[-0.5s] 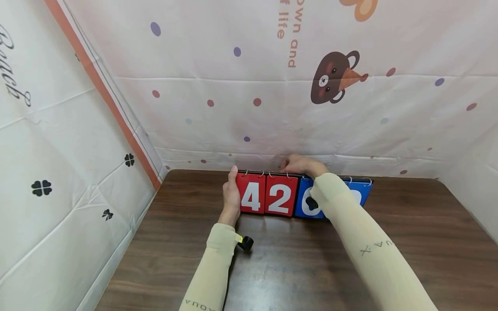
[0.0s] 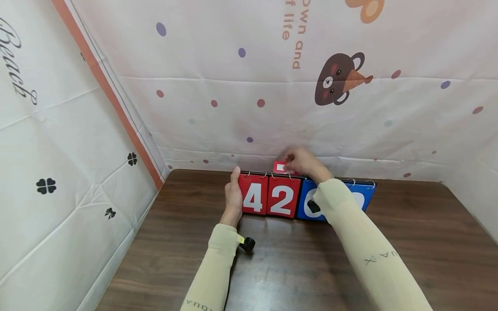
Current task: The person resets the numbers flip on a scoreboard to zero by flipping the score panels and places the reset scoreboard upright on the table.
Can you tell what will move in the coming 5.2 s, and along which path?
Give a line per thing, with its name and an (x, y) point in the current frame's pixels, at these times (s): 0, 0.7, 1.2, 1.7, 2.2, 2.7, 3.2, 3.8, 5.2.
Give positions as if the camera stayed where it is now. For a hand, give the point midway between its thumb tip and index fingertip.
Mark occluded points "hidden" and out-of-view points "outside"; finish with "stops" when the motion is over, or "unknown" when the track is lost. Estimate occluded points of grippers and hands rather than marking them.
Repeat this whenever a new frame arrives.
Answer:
red number card (2/1): (283, 168) (286, 153) (286, 154) (285, 163) (281, 187) (282, 196) stops
right hand: (286, 165) (290, 136) (290, 138) (287, 159) (280, 207) (280, 220) (280, 218) (276, 219) (271, 179)

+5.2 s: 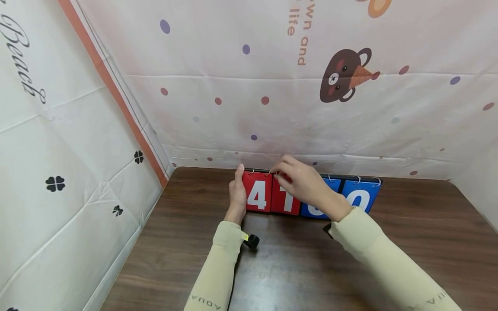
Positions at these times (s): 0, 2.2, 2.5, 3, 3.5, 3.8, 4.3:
red number card (1/0): hidden hidden hidden hidden (290, 165) (290, 158) (291, 146)
right hand: (275, 177) (288, 170) (283, 167) (286, 166) (296, 153) (298, 143) (302, 125)

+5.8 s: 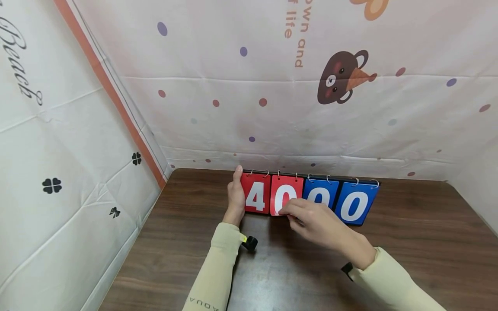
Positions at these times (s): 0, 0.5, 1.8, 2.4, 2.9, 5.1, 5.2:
right hand: (286, 220) (286, 220) (277, 215) (256, 160) (259, 163) unknown

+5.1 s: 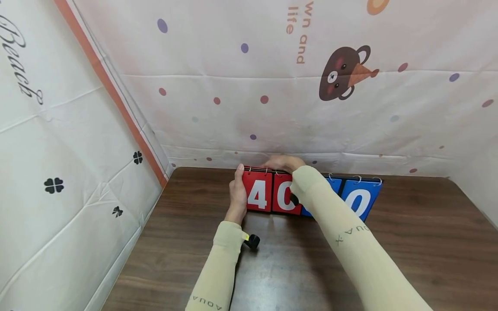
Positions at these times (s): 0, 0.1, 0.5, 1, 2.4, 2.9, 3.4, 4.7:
red number card (4/3): hidden hidden hidden (259, 162) (253, 151) (249, 175) (255, 191) (257, 193)

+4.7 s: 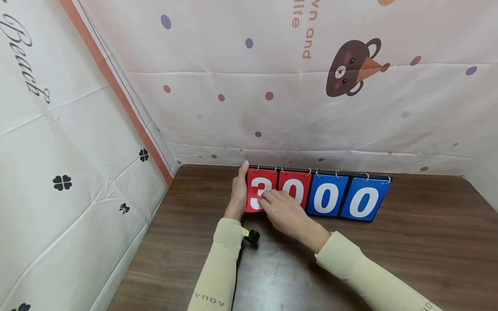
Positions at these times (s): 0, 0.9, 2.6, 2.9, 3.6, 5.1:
right hand: (264, 211) (265, 216) (266, 172) stops

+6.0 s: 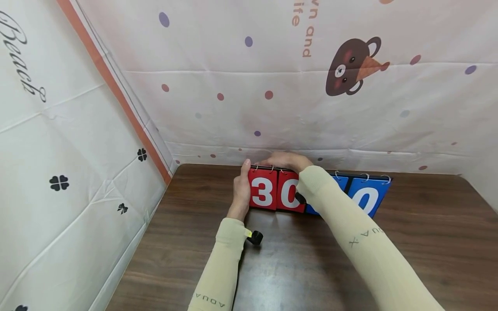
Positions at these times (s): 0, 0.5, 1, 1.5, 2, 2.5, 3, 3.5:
red number card (3/2): hidden (262, 160) (262, 151) (263, 146) (259, 148) (262, 166) (264, 186) (265, 189)

